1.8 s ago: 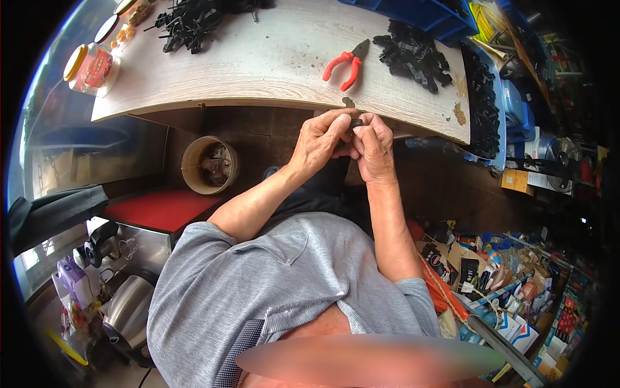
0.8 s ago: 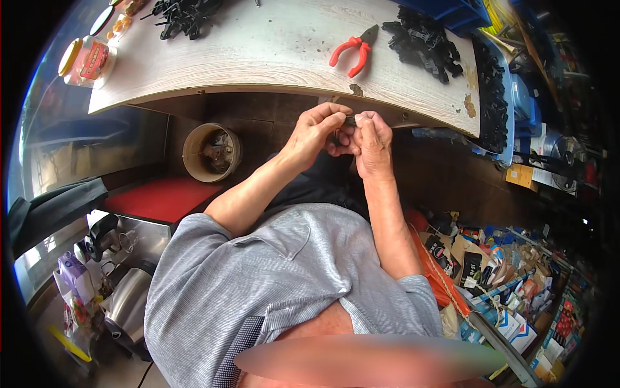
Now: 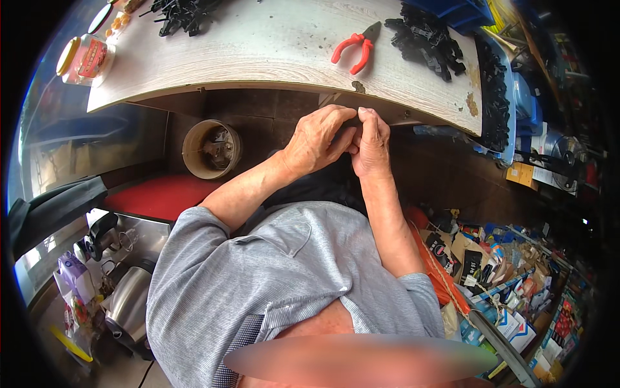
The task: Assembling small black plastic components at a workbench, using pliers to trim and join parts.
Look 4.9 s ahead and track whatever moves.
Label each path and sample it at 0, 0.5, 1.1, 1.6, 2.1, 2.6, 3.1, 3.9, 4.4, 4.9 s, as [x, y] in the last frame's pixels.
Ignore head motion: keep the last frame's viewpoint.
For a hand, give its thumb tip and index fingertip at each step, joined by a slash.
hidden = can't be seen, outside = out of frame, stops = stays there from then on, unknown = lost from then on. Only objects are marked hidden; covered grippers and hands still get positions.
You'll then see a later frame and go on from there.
small black plastic clip: [354, 121] [349, 111] [391, 66] [442, 40] hidden hidden hidden hidden hidden hidden
small black plastic clip: hidden hidden hidden hidden outside [347, 78] [350, 115] [329, 143] [359, 130] [355, 133]
left hand: [352, 132]/[354, 114] [345, 117]/[346, 104] outside outside outside [339, 86]/[334, 60] [338, 108]/[347, 103] [333, 136]/[330, 140] [347, 136]/[356, 120] [351, 144]/[354, 127]
right hand: [364, 107]/[360, 120] [362, 96]/[351, 107] [408, 59]/[406, 85] [454, 36]/[452, 51] [436, 29]/[425, 33] [359, 77]/[358, 78] [353, 118]/[354, 119] [336, 137]/[337, 143] [375, 120]/[369, 129] [366, 120]/[359, 133]

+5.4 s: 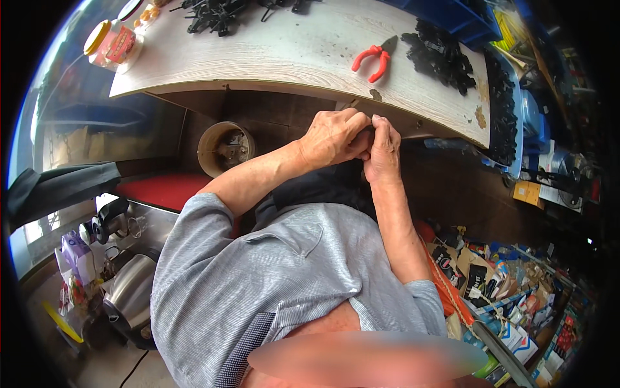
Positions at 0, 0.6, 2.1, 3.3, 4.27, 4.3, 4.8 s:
small black plastic clip: [369, 128] [400, 80] hidden hidden hidden hidden hidden
small black plastic clip: hidden hidden [356, 80] [349, 126] [359, 128] [359, 127] [371, 125]
left hand: [363, 138]/[365, 124] [298, 11]/outside [356, 74]/[358, 65] [350, 123]/[348, 126] [358, 122]/[356, 130] [358, 120]/[357, 129] [361, 145]/[369, 121]
right hand: [376, 115]/[368, 125] [416, 74]/[413, 91] [367, 86]/[365, 92] [351, 125]/[355, 131] [363, 125]/[362, 132] [365, 124]/[365, 130] [381, 118]/[375, 126]

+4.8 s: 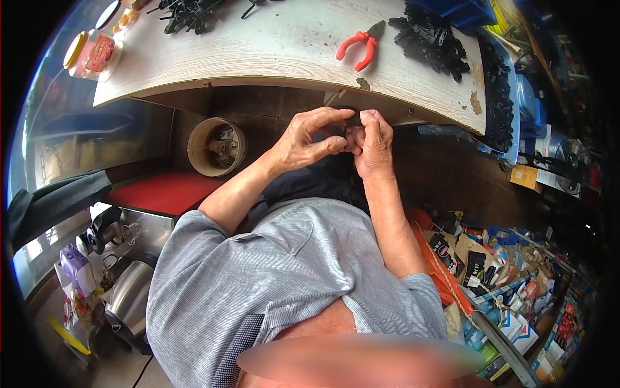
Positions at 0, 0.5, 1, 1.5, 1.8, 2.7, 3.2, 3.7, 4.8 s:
small black plastic clip: [354, 119] [345, 122] [342, 121] [361, 96] [438, 36] hidden hidden hidden hidden
small black plastic clip: [251, 7] [251, 7] [251, 7] [251, 7] [250, 6] [247, 2] [273, 16] [381, 134] [311, 143]
left hand: [344, 142]/[352, 115] [343, 134]/[343, 117] [341, 130]/[335, 119] [284, 46]/[277, 23] [237, 3]/outside [237, 3]/outside [267, 10]/[261, 5] [343, 149]/[343, 129] [256, 151]/[268, 138]
right hand: [365, 111]/[359, 120] [355, 110]/[350, 122] [353, 107]/[345, 118] [378, 87]/[376, 112] [451, 41]/[449, 57] [454, 56]/[452, 65] [465, 61]/[463, 70] [401, 118]/[396, 124] [287, 157]/[294, 163]

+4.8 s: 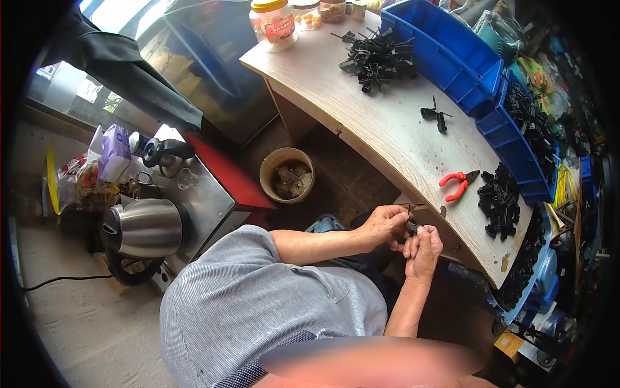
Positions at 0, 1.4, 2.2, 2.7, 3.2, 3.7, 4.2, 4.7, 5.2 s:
small black plastic clip: [411, 227] [417, 232] [426, 218] [432, 233] [437, 233] [442, 232] [438, 234] [436, 233] [440, 229]
left hand: [406, 212]/[410, 209] [415, 225]/[412, 227] [424, 217]/[421, 217] [432, 228]/[430, 229] [436, 227]/[431, 228] [439, 228]/[434, 229] [433, 238]/[435, 234] [434, 236]/[432, 233] [438, 229]/[439, 228]
right hand: [423, 227]/[422, 232] [416, 230]/[419, 232] [425, 220]/[426, 222] [432, 232]/[432, 233] [437, 232]/[437, 234] [440, 233]/[440, 234] [446, 235]/[436, 241] [445, 231]/[438, 234] [449, 228]/[444, 232]

